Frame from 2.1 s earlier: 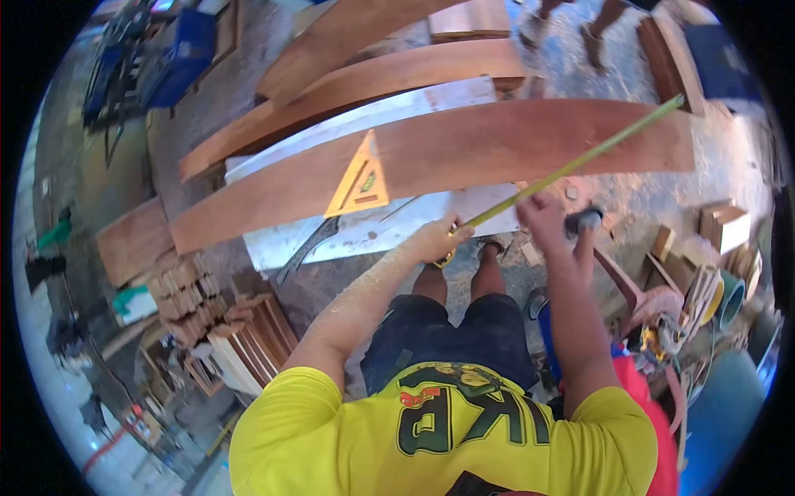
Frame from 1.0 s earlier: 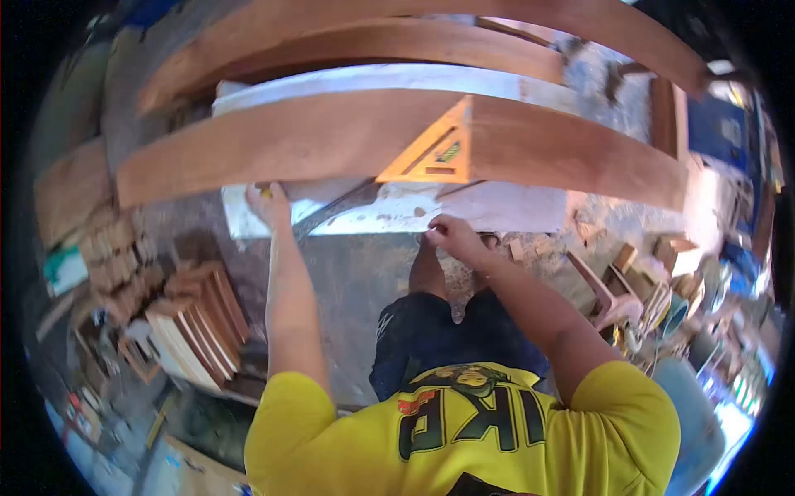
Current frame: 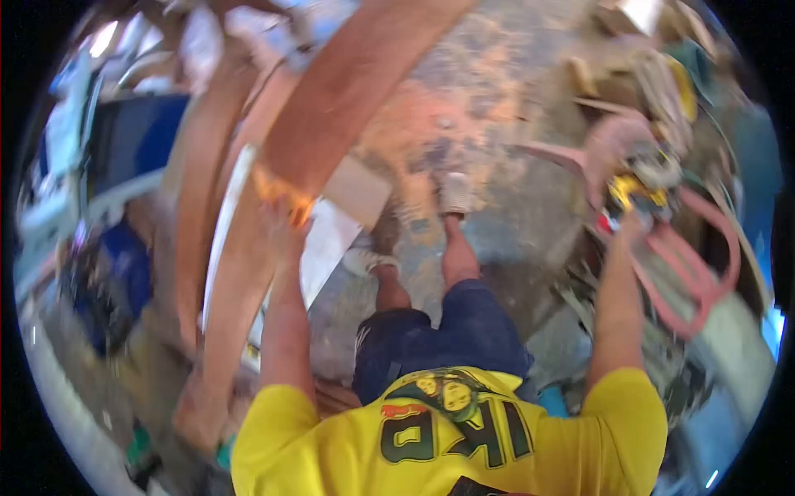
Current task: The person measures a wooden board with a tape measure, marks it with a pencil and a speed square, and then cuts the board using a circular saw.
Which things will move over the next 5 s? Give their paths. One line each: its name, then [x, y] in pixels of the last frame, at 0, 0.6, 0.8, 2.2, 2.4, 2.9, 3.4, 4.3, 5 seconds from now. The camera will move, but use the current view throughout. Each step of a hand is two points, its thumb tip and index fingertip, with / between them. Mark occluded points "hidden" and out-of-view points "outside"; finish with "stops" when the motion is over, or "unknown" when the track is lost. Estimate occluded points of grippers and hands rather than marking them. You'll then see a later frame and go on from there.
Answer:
orange speed square: [283, 196] [291, 190] [292, 188] [295, 176] stops
yellow and black circular saw: [643, 186] [642, 187] [626, 201] [356, 194] [356, 195] [364, 189] [360, 188] [360, 181] [357, 179]
left hand: [312, 221]/[283, 194] [316, 215]/[287, 178] [316, 214]/[286, 180] [311, 204]/[282, 178] [313, 202]/[283, 177] [309, 203]/[281, 179] stops
right hand: [626, 206]/[623, 203] [651, 194]/[651, 197] [627, 218]/[632, 206] [374, 192]/[383, 186] [378, 197]/[386, 192] [385, 197]/[389, 179] [384, 197]/[387, 182] [379, 197]/[390, 177] [389, 196]/[390, 181]

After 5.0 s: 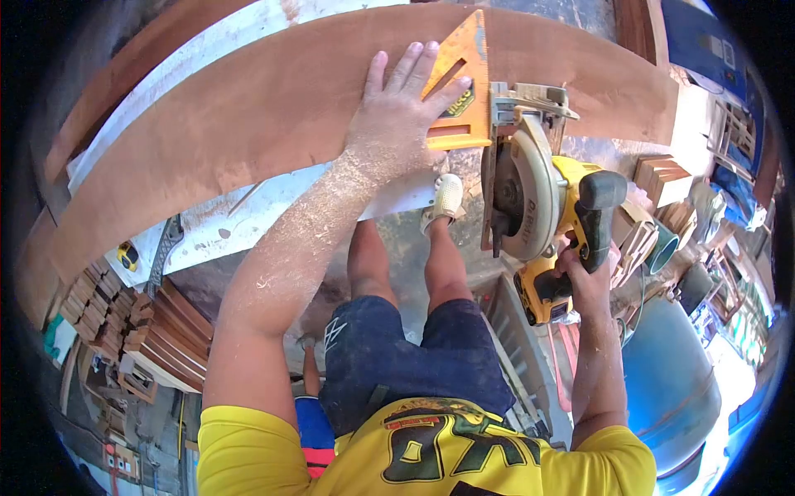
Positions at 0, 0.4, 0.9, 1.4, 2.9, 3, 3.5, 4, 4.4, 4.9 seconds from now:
yellow and black circular saw: [544, 198] [543, 200] [545, 195] [547, 195] [559, 221] [559, 223] [552, 213] [559, 206] [563, 189] [570, 168]
left hand: [448, 140]/[473, 81] [449, 141]/[472, 82] [446, 142]/[466, 82] [448, 145]/[466, 83] [460, 51]/outside [457, 47]/outside [457, 44]/outside unknown
right hand: [567, 256]/[569, 236] [567, 258]/[569, 238] [568, 253]/[572, 234] [567, 255]/[570, 235] [613, 237]/[565, 249] [613, 239]/[566, 252] [607, 236]/[564, 248] [614, 229]/[566, 243] [621, 209]/[571, 225] [629, 187]/[582, 202]

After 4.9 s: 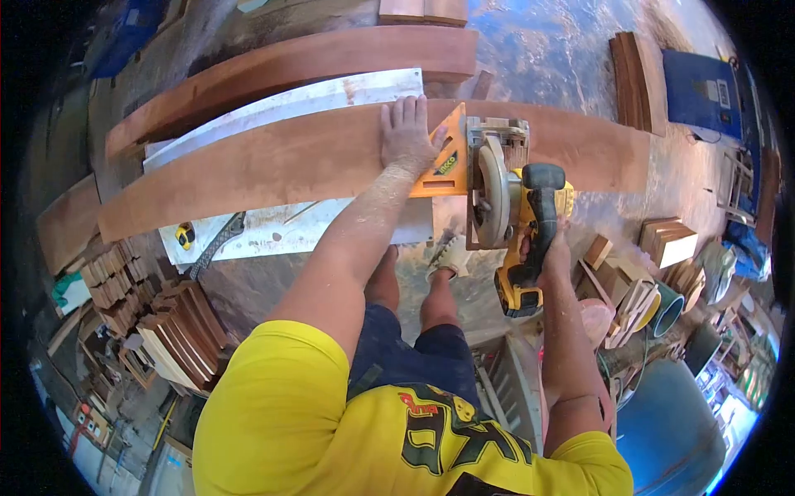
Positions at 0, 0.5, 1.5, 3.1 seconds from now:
yellow and black circular saw: [517, 205] [516, 179] [518, 95] [579, 351]
right hand: [564, 215]/[528, 229] [567, 191]/[533, 208] [569, 79]/[533, 94] [580, 360]/[570, 362]

